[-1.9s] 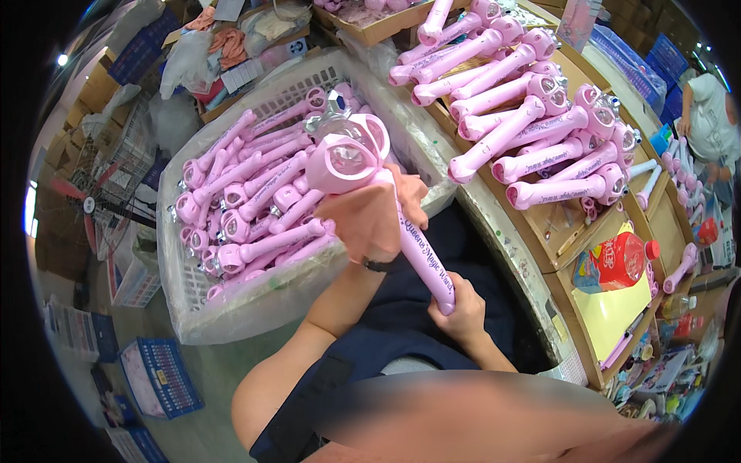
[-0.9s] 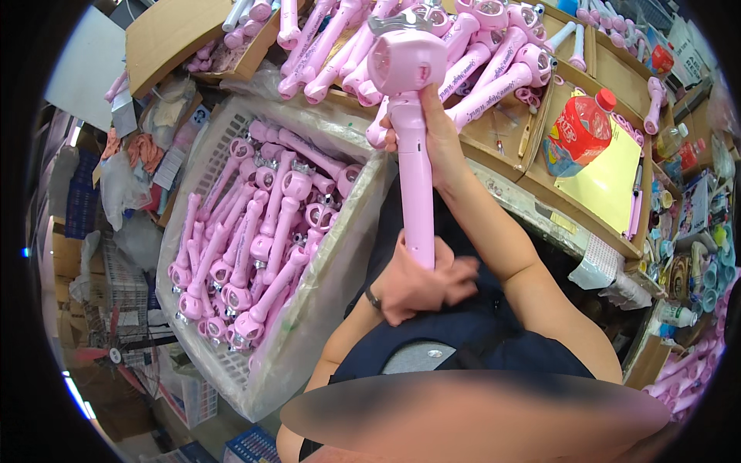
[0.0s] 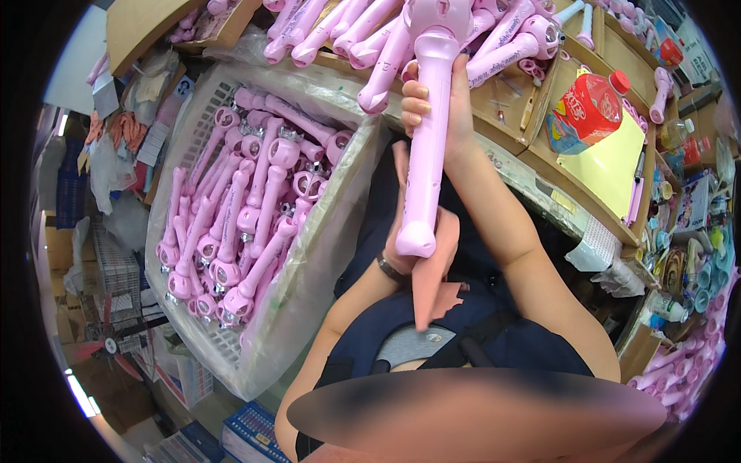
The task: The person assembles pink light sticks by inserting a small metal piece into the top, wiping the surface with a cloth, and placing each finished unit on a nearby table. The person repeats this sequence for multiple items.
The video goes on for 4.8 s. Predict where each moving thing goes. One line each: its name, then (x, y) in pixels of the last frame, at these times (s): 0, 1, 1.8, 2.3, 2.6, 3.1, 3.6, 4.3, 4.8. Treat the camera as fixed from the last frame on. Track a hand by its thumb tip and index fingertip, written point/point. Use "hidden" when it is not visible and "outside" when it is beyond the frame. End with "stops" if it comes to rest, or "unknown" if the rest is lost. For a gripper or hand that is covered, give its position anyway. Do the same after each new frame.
pink light stick with silver crown: (431, 110) (433, 152) (400, 180) (398, 186) (411, 201) (413, 204) (412, 203) (421, 204) (434, 171)
salmon wiping cloth: (432, 257) (342, 200) (333, 193) (338, 189) (335, 188) (338, 181) (337, 193) (355, 200) (363, 187)
left hand: (408, 193)/(428, 192) (323, 200)/(333, 174) (348, 145)/(324, 153) (332, 149)/(351, 132) (348, 151)/(364, 126) (372, 152)/(338, 137) (383, 156)/(344, 133) (399, 179)/(379, 147) (420, 158)/(404, 127)
right hand: (466, 56)/(410, 71) (452, 101)/(401, 142) (412, 214)/(418, 168) (414, 211)/(418, 179) (409, 229)/(407, 192) (428, 223)/(399, 213) (415, 238)/(418, 200) (448, 218)/(413, 221) (463, 148)/(431, 200)

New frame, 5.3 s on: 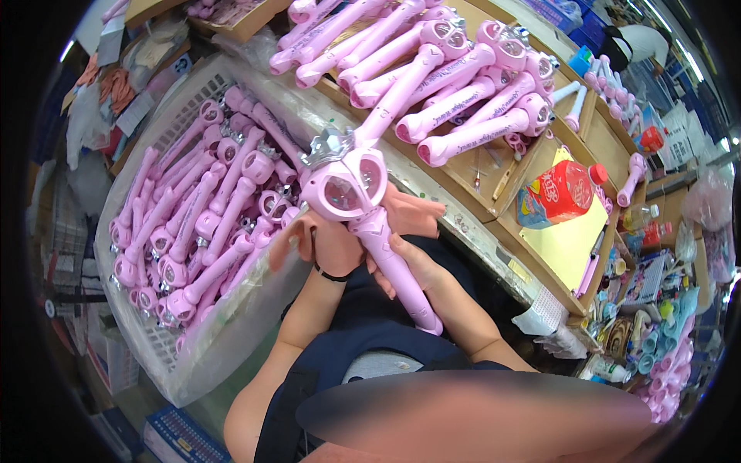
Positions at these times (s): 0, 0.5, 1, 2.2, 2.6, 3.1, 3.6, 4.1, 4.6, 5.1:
pink light stick with silver crown: (377, 241) (380, 227) (372, 231) (329, 224) (337, 222) (340, 224) (340, 225) (347, 229) (366, 237) (330, 229)
salmon wiping cloth: (336, 240) (342, 236) (338, 241) (300, 222) (298, 216) (300, 227) (304, 234) (313, 252) (322, 263) (303, 231)
thin metal hand tool: hidden hidden hidden (399, 225) (401, 223) (404, 212) (406, 218) (409, 235) (410, 258) (388, 231)
left hand: (375, 214)/(355, 182) (349, 204)/(373, 193) (327, 197)/(374, 183) (280, 168)/(324, 156) (303, 170)/(346, 168) (361, 221)/(356, 221) (350, 217)/(320, 183) (355, 242)/(329, 188) (360, 259)/(328, 206) (297, 174)/(325, 162)
right hand: (394, 230)/(368, 264) (380, 232)/(369, 241) (372, 238)/(365, 245) (411, 238)/(413, 225) (412, 235)/(415, 223) (409, 223)/(416, 214) (409, 231)/(409, 220) (408, 241)/(411, 235) (405, 248)/(404, 268) (400, 241)/(403, 228)

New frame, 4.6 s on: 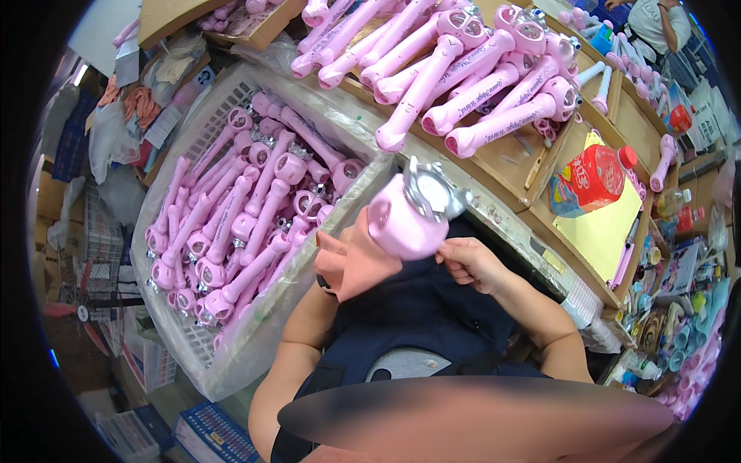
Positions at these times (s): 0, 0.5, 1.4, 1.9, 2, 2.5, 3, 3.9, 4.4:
pink light stick with silver crown: (399, 231) (361, 226) (374, 227) (344, 226) (349, 227) (362, 224) (365, 229) stops
salmon wiping cloth: (357, 259) (335, 229) (344, 228) (362, 242) (367, 243) (329, 229) (328, 230) stops
thin metal hand tool: (443, 251) (417, 225) (424, 232) (433, 220) (425, 223) (422, 219) (425, 226) (424, 226) (423, 233)
left hand: (394, 254)/(361, 202) (325, 174)/(353, 160) (390, 237)/(373, 212) (316, 188)/(335, 162) (318, 188)/(337, 163) (371, 212)/(379, 217) (367, 207)/(361, 187) (364, 198)/(366, 183) (347, 193)/(370, 187)
right hand: (438, 241)/(438, 261) (431, 234)/(432, 221) (429, 235)/(435, 242) (442, 233)/(449, 223) (432, 234)/(440, 223) (425, 224)/(428, 219) (426, 233)/(430, 225) (425, 237)/(433, 230) (430, 242)/(435, 235)

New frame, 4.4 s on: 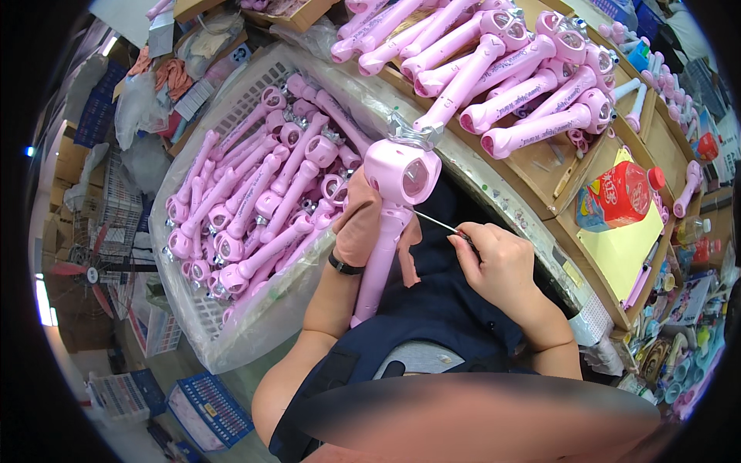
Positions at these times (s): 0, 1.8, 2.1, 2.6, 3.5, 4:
pink light stick with silver crown: (393, 222) (403, 173) (405, 178) (404, 184) (402, 184) (371, 196)
salmon wiping cloth: (360, 220) (380, 203) (386, 208) (379, 209) (387, 216) (348, 196)
thin metal hand tool: (452, 229) (445, 255) (449, 249) (445, 259) (447, 267) (452, 256)
left hand: (381, 180)/(403, 177) (401, 168)/(410, 154) (429, 180)/(426, 174) (410, 170)/(418, 165) (438, 197)/(436, 181) (311, 162)/(366, 143)
right hand: (457, 239)/(462, 232) (412, 276)/(436, 260) (417, 281)/(434, 251) (417, 283)/(437, 257) (422, 292)/(437, 259) (450, 272)/(458, 260)

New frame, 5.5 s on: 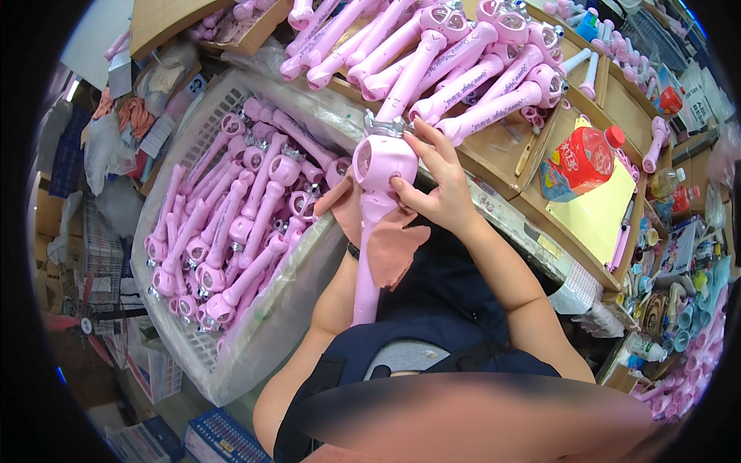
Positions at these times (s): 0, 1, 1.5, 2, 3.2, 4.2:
pink light stick with silver crown: (374, 220) (408, 35) (393, 21) (383, 25) stops
salmon wiping cloth: (382, 237) (329, 222) (343, 253) (373, 230) (445, 203) (196, 292)
plastic bottle with red label and cap: (578, 163) (578, 163) (578, 163) (587, 153) (554, 149) (575, 151)
left hand: (346, 175)/(382, 153) (358, 197)/(341, 191) (391, 234)/(389, 224) (417, 214)/(432, 215) (461, 203)/(446, 162) (176, 301)/(177, 287)
right hand: (395, 182)/(407, 136) (380, 73)/(414, 38) (370, 44)/(407, 31) (568, 144)/(619, 162) (529, 150)/(586, 149) (281, 248)/(274, 239)

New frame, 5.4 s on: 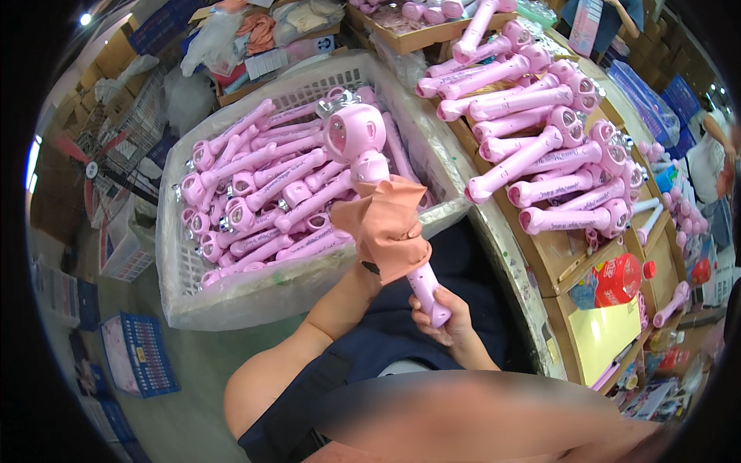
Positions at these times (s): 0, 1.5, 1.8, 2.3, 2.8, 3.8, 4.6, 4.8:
pink light stick with silver crown: (388, 208) (495, 235) (530, 232) (531, 222) (527, 228) (458, 261) (448, 260) (449, 264)
salmon wiping cloth: (384, 226) (420, 288) (436, 298) (438, 301) (425, 302) (405, 212) (392, 225) (390, 217)
left hand: (413, 244)/(414, 228) (456, 273)/(442, 252) (467, 313)/(457, 305) (474, 304)/(468, 288) (454, 295)/(452, 275) (463, 208)/(441, 191) (444, 224)/(432, 197) (438, 216)/(431, 188)
right hand: (439, 291)/(417, 287) (514, 203)/(523, 178) (536, 194)/(541, 175) (534, 199)/(517, 190) (520, 209)/(513, 193) (439, 278)/(463, 265) (440, 284)/(455, 277) (433, 290)/(454, 272)

